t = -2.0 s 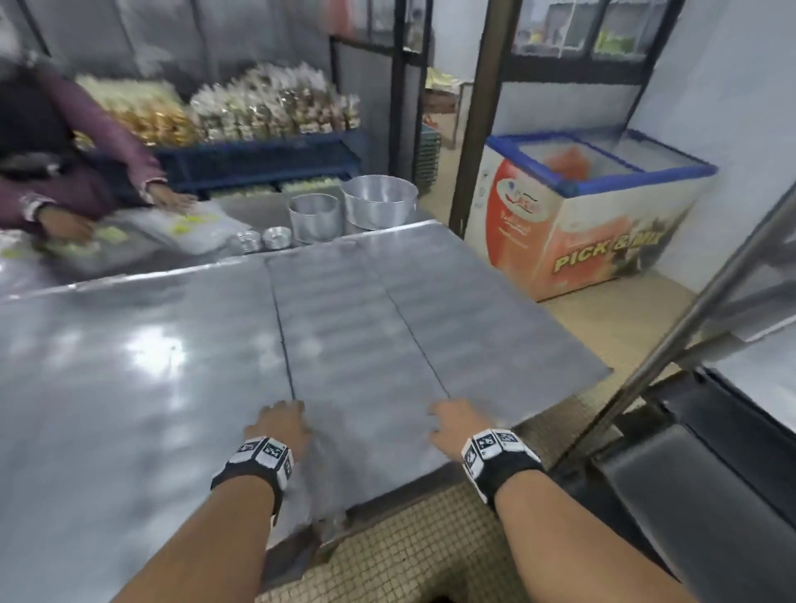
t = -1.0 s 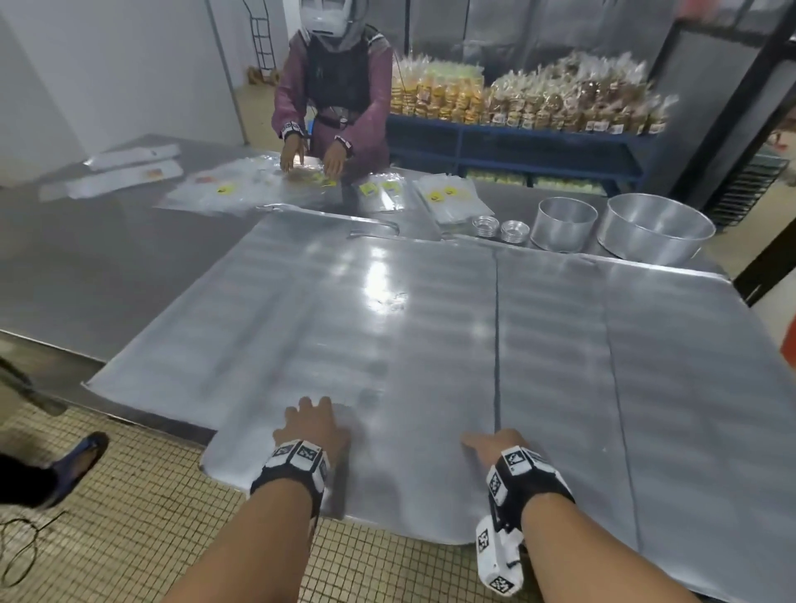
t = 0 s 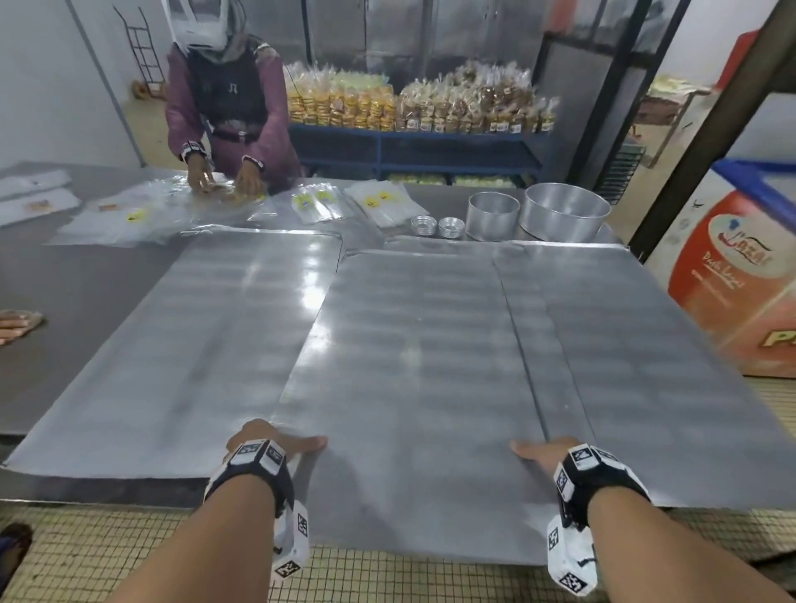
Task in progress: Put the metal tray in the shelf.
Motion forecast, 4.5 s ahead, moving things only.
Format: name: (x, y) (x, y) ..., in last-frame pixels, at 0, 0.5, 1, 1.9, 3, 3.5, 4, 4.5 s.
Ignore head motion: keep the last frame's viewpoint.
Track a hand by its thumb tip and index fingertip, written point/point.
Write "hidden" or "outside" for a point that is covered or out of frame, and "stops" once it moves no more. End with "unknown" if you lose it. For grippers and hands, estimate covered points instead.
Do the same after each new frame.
flat metal baking tray: (417, 367) (467, 351) (478, 348) (478, 382) (502, 504) (494, 472) (473, 490) outside
left hand: (328, 442)/(271, 454) (388, 413)/(332, 424) (392, 412)/(340, 421) (393, 459)/(338, 454) (373, 593)/(325, 558) (397, 473)/(376, 482) (397, 453)/(369, 451) (388, 479)/(358, 455)
right hand: (511, 445)/(551, 454) (562, 424)/(590, 440) (570, 418)/(598, 424) (586, 470)/(606, 491) outside (598, 551)/(633, 591) outside outside

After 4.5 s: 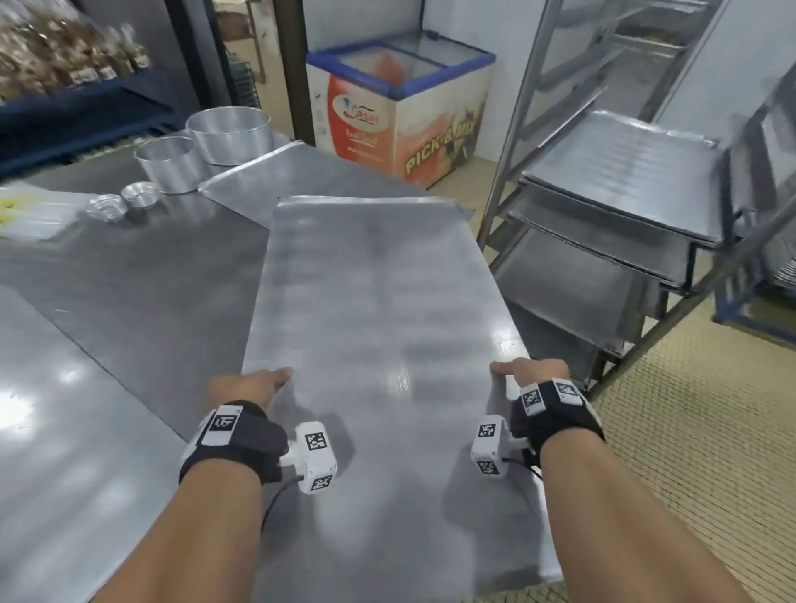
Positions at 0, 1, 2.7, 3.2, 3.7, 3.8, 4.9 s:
flat metal baking tray: (388, 354) (480, 366) (612, 212) (619, 185) (635, 159) (639, 157) (639, 123)
left hand: (293, 369)/(254, 390) (390, 312)/(373, 308) (513, 189)/(500, 192) (530, 161)/(514, 161) (545, 148)/(525, 147) (546, 146)/(525, 145) (545, 229)/(587, 188)
right hand: (495, 365)/(521, 375) (696, 518)/(731, 542) unknown

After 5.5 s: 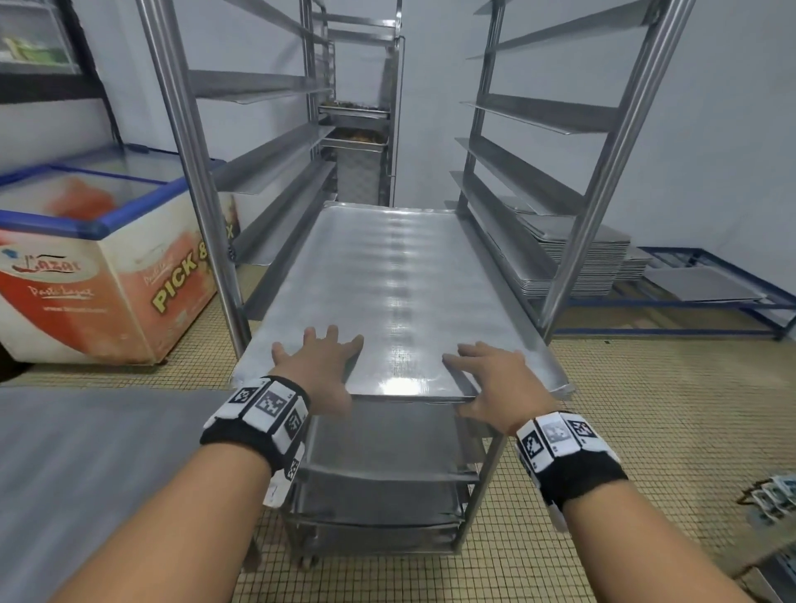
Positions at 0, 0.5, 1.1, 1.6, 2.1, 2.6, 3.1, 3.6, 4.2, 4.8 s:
flat metal baking tray: (398, 286) (399, 248) (395, 233) (390, 235) (381, 248) (381, 248) hidden hidden hidden hidden
flat metal baking tray: (87, 472) (87, 472) (87, 472) (87, 472) (87, 472) outside outside outside outside outside
left hand: (336, 403)/(361, 336) (344, 346)/(362, 296) (345, 322)/(361, 279) (347, 325)/(348, 291) (207, 436)/(193, 402) (129, 568)/(45, 572) outside outside outside unknown
right hand: (453, 412)/(440, 363) (454, 349)/(445, 329) (449, 325)/(433, 301) (458, 326)/(438, 306) (335, 381)/(323, 358) (193, 444)/(181, 430) (197, 492)/(205, 431) (218, 513)/(240, 460) outside/(289, 553) outside

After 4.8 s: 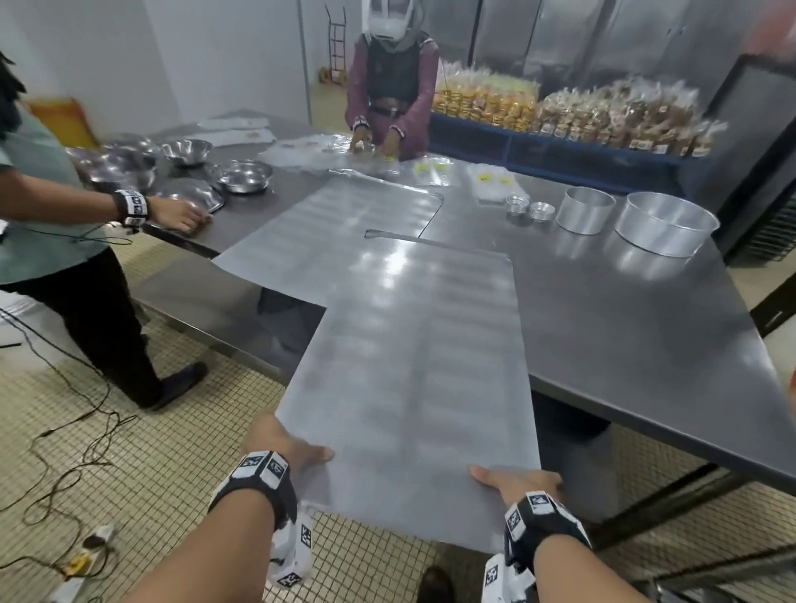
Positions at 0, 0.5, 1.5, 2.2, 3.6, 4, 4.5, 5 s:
flat metal baking tray: (423, 367) (371, 308) (310, 231) (308, 217) (323, 245) (340, 264) (344, 260) (348, 263)
left hand: (337, 454)/(292, 432) (303, 383)/(267, 377) (247, 271)/(218, 272) (249, 255)/(223, 256) (254, 289)/(227, 281) (270, 299)/(246, 303) (272, 298)/(244, 292) (274, 305)/(251, 296)
right hand: (466, 471)/(537, 489) (417, 379)/(479, 386) (335, 291)/(384, 310) (318, 268)/(351, 289) (337, 321)/(387, 334) (353, 343)/(407, 368) (356, 336)/(410, 365) (366, 344)/(414, 361)

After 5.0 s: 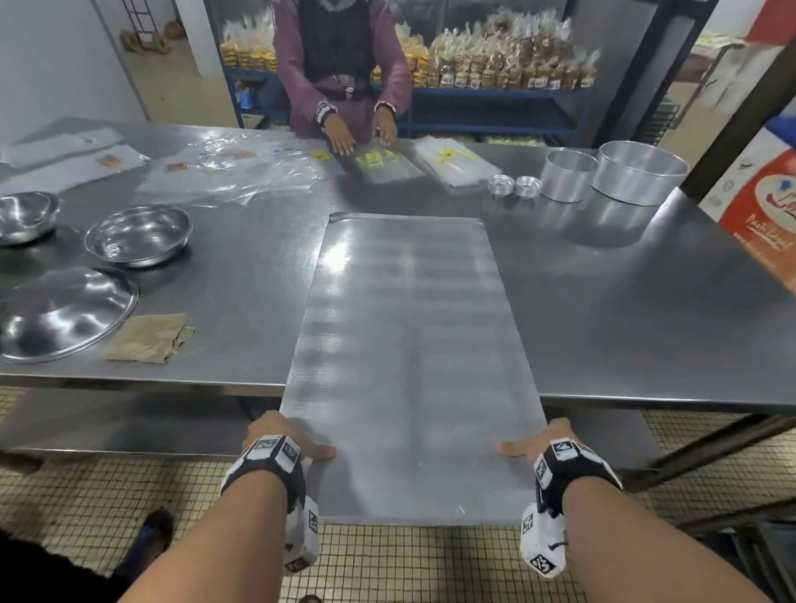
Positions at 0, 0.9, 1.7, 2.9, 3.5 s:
flat metal baking tray: (410, 346) (413, 375) (423, 415) outside outside
left hand: (341, 450)/(284, 440) (315, 417)/(295, 432) (312, 420)/(295, 428) (624, 436)/(616, 412) outside
right hand: (495, 453)/(546, 442) (509, 427)/(518, 434) (518, 498)/(536, 509) outside unknown

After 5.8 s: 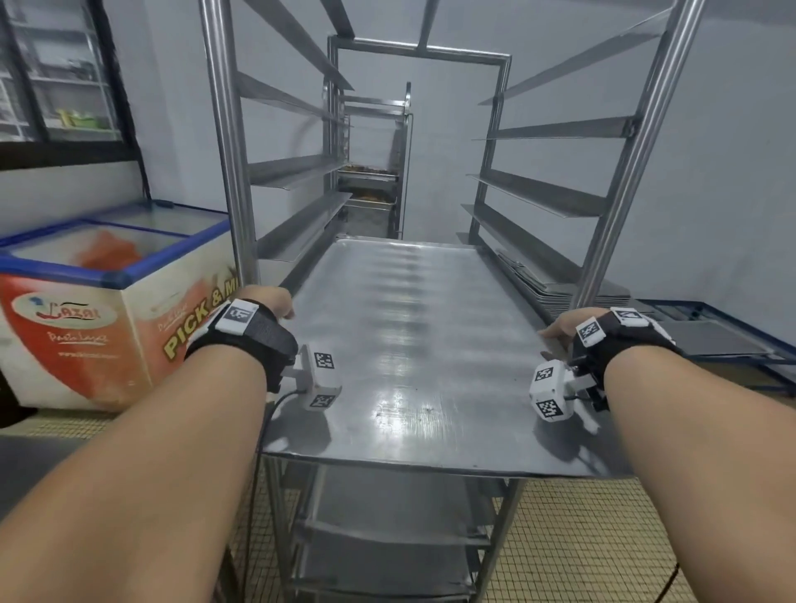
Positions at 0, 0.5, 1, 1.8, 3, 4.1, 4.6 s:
flat metal baking tray: hidden (416, 344) (410, 339) (403, 276) (407, 260) (410, 237) (427, 223)
tall steel tray rack trolley: (417, 298) (417, 298) (417, 298) (417, 298) (405, 250) (410, 215) (428, 202)

